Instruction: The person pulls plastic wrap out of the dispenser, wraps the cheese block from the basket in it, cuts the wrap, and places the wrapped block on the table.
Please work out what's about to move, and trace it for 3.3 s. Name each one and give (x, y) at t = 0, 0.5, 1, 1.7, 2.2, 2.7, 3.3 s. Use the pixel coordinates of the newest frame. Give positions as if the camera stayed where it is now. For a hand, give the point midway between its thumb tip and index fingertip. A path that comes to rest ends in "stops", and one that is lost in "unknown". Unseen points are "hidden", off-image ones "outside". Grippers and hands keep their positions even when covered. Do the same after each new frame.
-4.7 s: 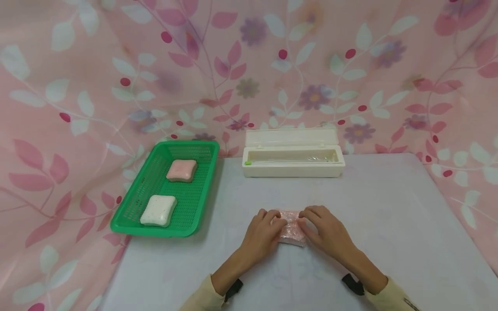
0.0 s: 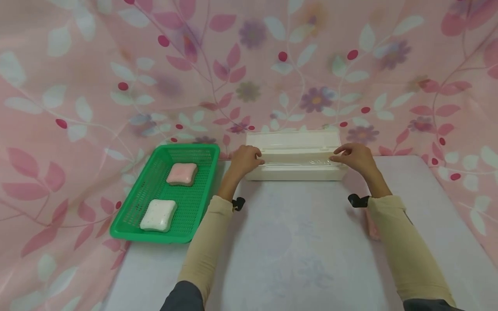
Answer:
clear plastic wrap sheet: (296, 161) (295, 161) (294, 161) (298, 158) (299, 158) (298, 151) (300, 142)
left hand: (261, 161) (260, 163) (259, 160) (265, 161) (262, 159) (261, 148) (264, 131)
right hand: (333, 157) (327, 161) (327, 156) (333, 146) (335, 148) (338, 145) (338, 134)

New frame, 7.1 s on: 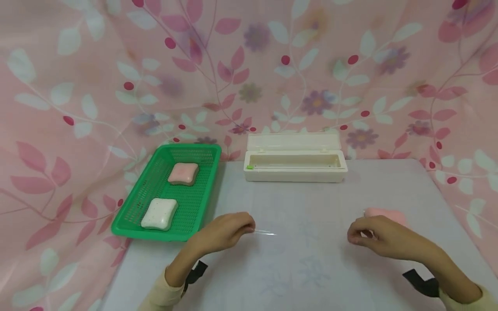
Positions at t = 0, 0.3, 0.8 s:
clear plastic wrap sheet: (300, 208) (303, 178) (305, 144)
left hand: (251, 232) (245, 187) (243, 125)
right hand: (351, 241) (366, 198) (381, 136)

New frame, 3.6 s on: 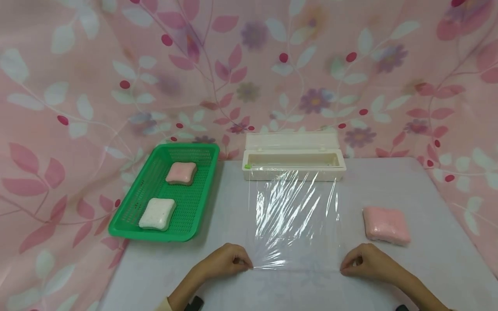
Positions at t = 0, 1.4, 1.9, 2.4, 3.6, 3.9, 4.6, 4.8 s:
white cheese block: (157, 213) hidden (159, 215) (164, 196) (272, 206) (294, 219) (300, 222) (298, 222)
clear plastic wrap sheet: (295, 220) (294, 222) (295, 222) (295, 222) (297, 222) (304, 223) stops

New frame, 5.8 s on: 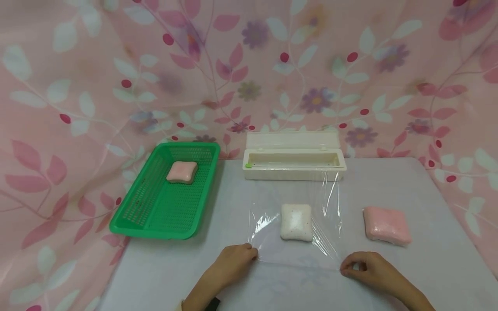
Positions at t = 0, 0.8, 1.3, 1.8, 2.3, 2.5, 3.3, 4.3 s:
white cheese block: (296, 222) (296, 222) (296, 222) (296, 222) (295, 212) (294, 212) (295, 192) (291, 185)
clear plastic wrap sheet: (296, 221) (298, 206) (296, 202) (296, 202) (294, 202) (294, 202) (294, 187) (292, 182)
left hand: (251, 260) (253, 217) (253, 213) (252, 208) (282, 229) (284, 230) (281, 192) (271, 176)
right hand: (343, 274) (346, 219) (335, 209) (335, 206) (309, 219) (306, 221) (305, 192) (304, 174)

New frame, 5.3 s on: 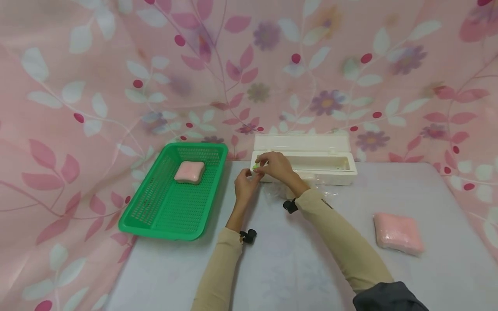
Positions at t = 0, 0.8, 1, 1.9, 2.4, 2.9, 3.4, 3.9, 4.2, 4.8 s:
clear plastic wrap sheet: (311, 187) (313, 186) (314, 186) (296, 185) (300, 187) stops
small green slide cutter: (256, 167) (260, 167) (262, 168) (292, 168) (351, 170) stops
left hand: (256, 173) (256, 174) (256, 174) (256, 174) (257, 174) (256, 177) (267, 171) (276, 184) (276, 185) (283, 182)
right hand: (254, 167) (258, 168) (260, 168) (290, 169) (352, 171) (359, 173) (340, 181) (339, 181) (335, 185) (323, 187)

